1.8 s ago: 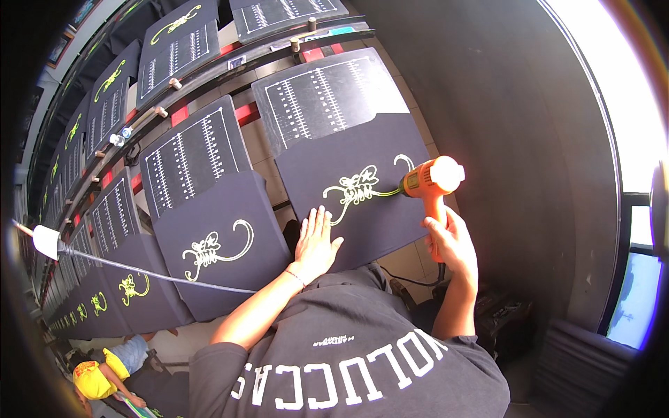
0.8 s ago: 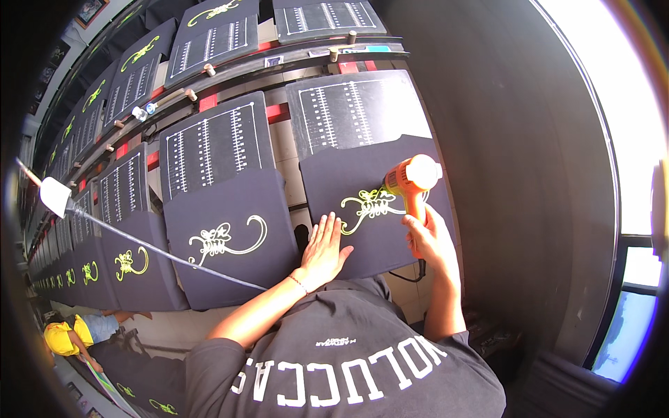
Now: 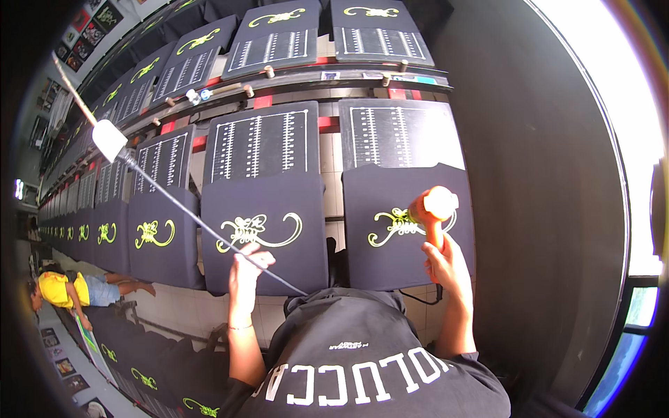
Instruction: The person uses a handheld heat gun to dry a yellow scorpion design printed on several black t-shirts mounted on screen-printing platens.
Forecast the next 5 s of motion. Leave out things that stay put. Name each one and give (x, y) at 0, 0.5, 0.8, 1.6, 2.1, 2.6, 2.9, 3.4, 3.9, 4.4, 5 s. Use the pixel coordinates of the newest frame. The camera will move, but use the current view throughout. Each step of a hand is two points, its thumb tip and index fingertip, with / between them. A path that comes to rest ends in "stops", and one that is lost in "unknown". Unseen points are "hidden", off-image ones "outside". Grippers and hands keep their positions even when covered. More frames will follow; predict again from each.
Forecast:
orange heat gun: (433, 211) (349, 227) (301, 218) (289, 214) (285, 216) (287, 214) (291, 213) (299, 218) (308, 224) (315, 227) (308, 227)
black power cord with white socket: (131, 163) (114, 177) (101, 196) (60, 219) (79, 187) (78, 185) (87, 175) (75, 179) stops
left hand: (236, 254)/(255, 244) (218, 271)/(230, 279) (182, 277)/(191, 282) (108, 265)/(114, 268) (120, 249)/(123, 255) (126, 250)/(129, 253) (126, 247)/(128, 248) (96, 234)/(95, 229) (77, 375)/(83, 377) (80, 377)/(89, 382) outside
right hand: (425, 245)/(428, 240) (350, 270)/(347, 261) (297, 260)/(304, 265) (282, 254)/(290, 254) (277, 256)/(286, 255) (279, 253)/(287, 258) (282, 251)/(290, 255) (291, 256)/(298, 261) (302, 258)/(307, 264) (305, 265)/(309, 268) (304, 269)/(310, 271)

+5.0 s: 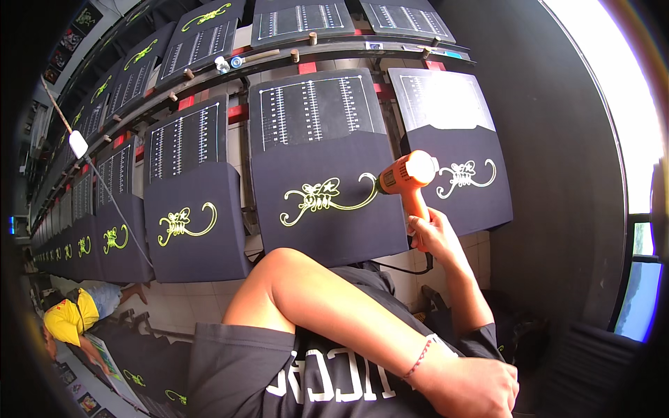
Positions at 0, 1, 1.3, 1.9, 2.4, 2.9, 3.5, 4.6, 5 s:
orange heat gun: (409, 179) (405, 185) (399, 197) (398, 199) (387, 204) (383, 205) (369, 203) (349, 192) (355, 182)
left hand: outside (421, 389)/(394, 399) (330, 243)/(337, 248) (266, 182)/(254, 174) (264, 182)/(255, 177) (264, 182)/(256, 177) (260, 205)/(254, 199) (297, 293)/(299, 291) (290, 278)/(294, 272)
right hand: (411, 218)/(411, 221) (405, 226)/(404, 229) (397, 236)/(396, 239) (393, 238)/(394, 240) (381, 245)/(383, 246) (379, 247)/(380, 247) (368, 245)/(371, 247) (350, 235)/(354, 236) (353, 222)/(358, 225)

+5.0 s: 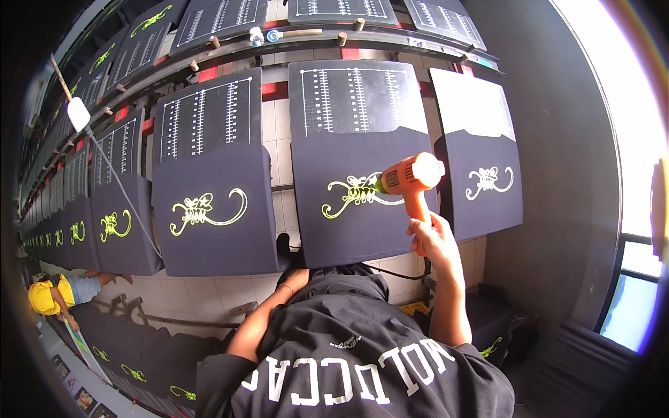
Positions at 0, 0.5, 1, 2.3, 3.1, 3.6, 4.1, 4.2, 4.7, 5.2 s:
orange heat gun: (413, 181) (415, 183) (411, 172) (405, 182) (390, 181) (389, 175) (377, 171) (379, 172) (398, 184) (405, 194)
left hand: (312, 269)/(313, 262) (293, 211)/(294, 198) (304, 187)/(293, 171) (303, 185)/(303, 178) stops
right hand: (410, 221)/(412, 223) (411, 220)/(410, 224) (404, 207)/(404, 213) (396, 222)/(396, 225) (386, 221)/(387, 224) (385, 214)/(386, 218) (376, 212)/(378, 215) (378, 214)/(379, 215) (391, 225)/(392, 226) (398, 235)/(399, 239)

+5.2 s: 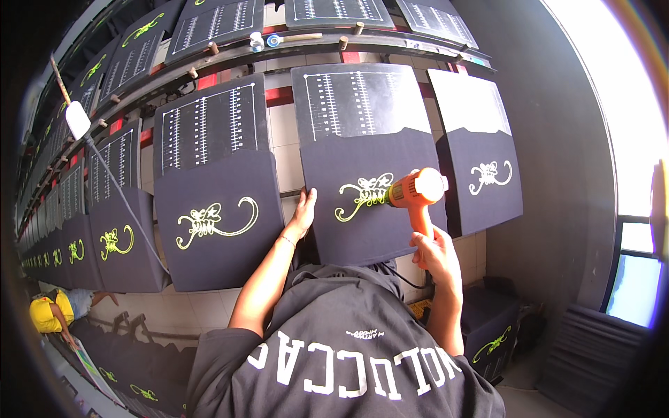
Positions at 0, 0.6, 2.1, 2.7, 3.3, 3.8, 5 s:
orange heat gun: (418, 193) (418, 198) (417, 197) (403, 198) (405, 190) (393, 188) (396, 197)
left hand: (313, 188)/(306, 184) (313, 189)/(309, 183) (310, 190)/(308, 187) (308, 203)/(297, 201) (315, 204)/(307, 182) (302, 193)/(321, 195) (310, 202)/(327, 209)
right hand: (415, 233)/(415, 237) (417, 237)/(416, 243) (417, 238)/(416, 237) (406, 242)/(405, 239) (401, 228)/(399, 232) (389, 228)/(389, 231) (392, 237)/(393, 243)

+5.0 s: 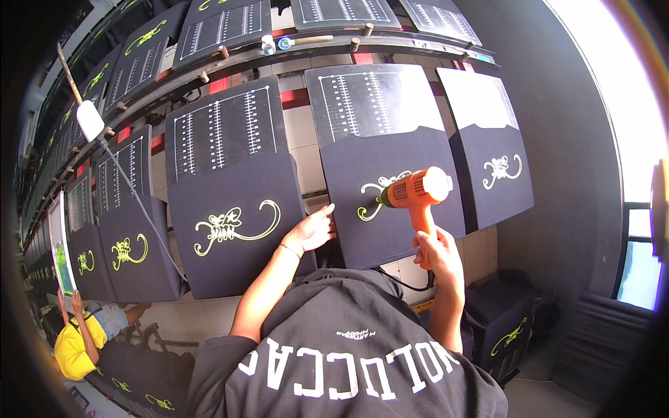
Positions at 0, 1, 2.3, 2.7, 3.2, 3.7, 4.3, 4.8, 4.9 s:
orange heat gun: (419, 194) (397, 177) (411, 180) (413, 193) (423, 194) (417, 197) (408, 207) (407, 214) (402, 217)
left hand: (331, 203)/(348, 209) (334, 204)/(354, 208) (335, 204)/(354, 207) (335, 204)/(352, 206) (334, 204)/(353, 208) (334, 205)/(353, 207) (346, 238)/(348, 236) (340, 251)/(335, 228) (334, 240)/(332, 216)
right hand: (418, 233)/(418, 239) (400, 219)/(398, 217) (409, 221)/(410, 223) (414, 233)/(414, 236) (419, 233)/(418, 235) (417, 237)/(416, 241) (407, 247)/(407, 248) (403, 251)/(402, 254) (399, 257)/(398, 260)

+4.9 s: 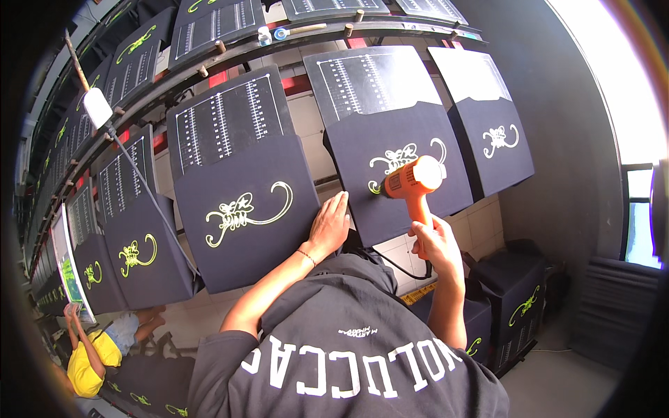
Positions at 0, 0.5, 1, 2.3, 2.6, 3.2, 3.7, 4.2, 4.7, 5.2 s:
orange heat gun: (414, 184) (409, 187) (402, 178) (400, 186) (422, 184) (413, 177) (348, 194) (285, 182) (277, 183) (273, 183)
black power cord with white socket: (111, 130) (111, 130) (111, 130) (111, 130) (111, 130) (111, 144) (57, 296) (50, 261) (64, 218) (67, 193)
left hand: (347, 218)/(343, 194) (347, 218)/(347, 200) (345, 218)/(344, 216) (345, 215)/(341, 193) (282, 212)/(277, 199) (179, 260)/(183, 263) (140, 318)/(144, 321) (109, 302)/(113, 306) (113, 278)/(114, 280) (117, 268)/(110, 271)
right hand: (415, 223)/(414, 227) (409, 226)/(410, 231) (403, 218)/(404, 222) (403, 228)/(404, 233) (416, 225)/(415, 229) (409, 218)/(406, 214) (350, 246)/(348, 240) (288, 228)/(292, 228) (280, 227)/(286, 229) (274, 229)/(284, 236)

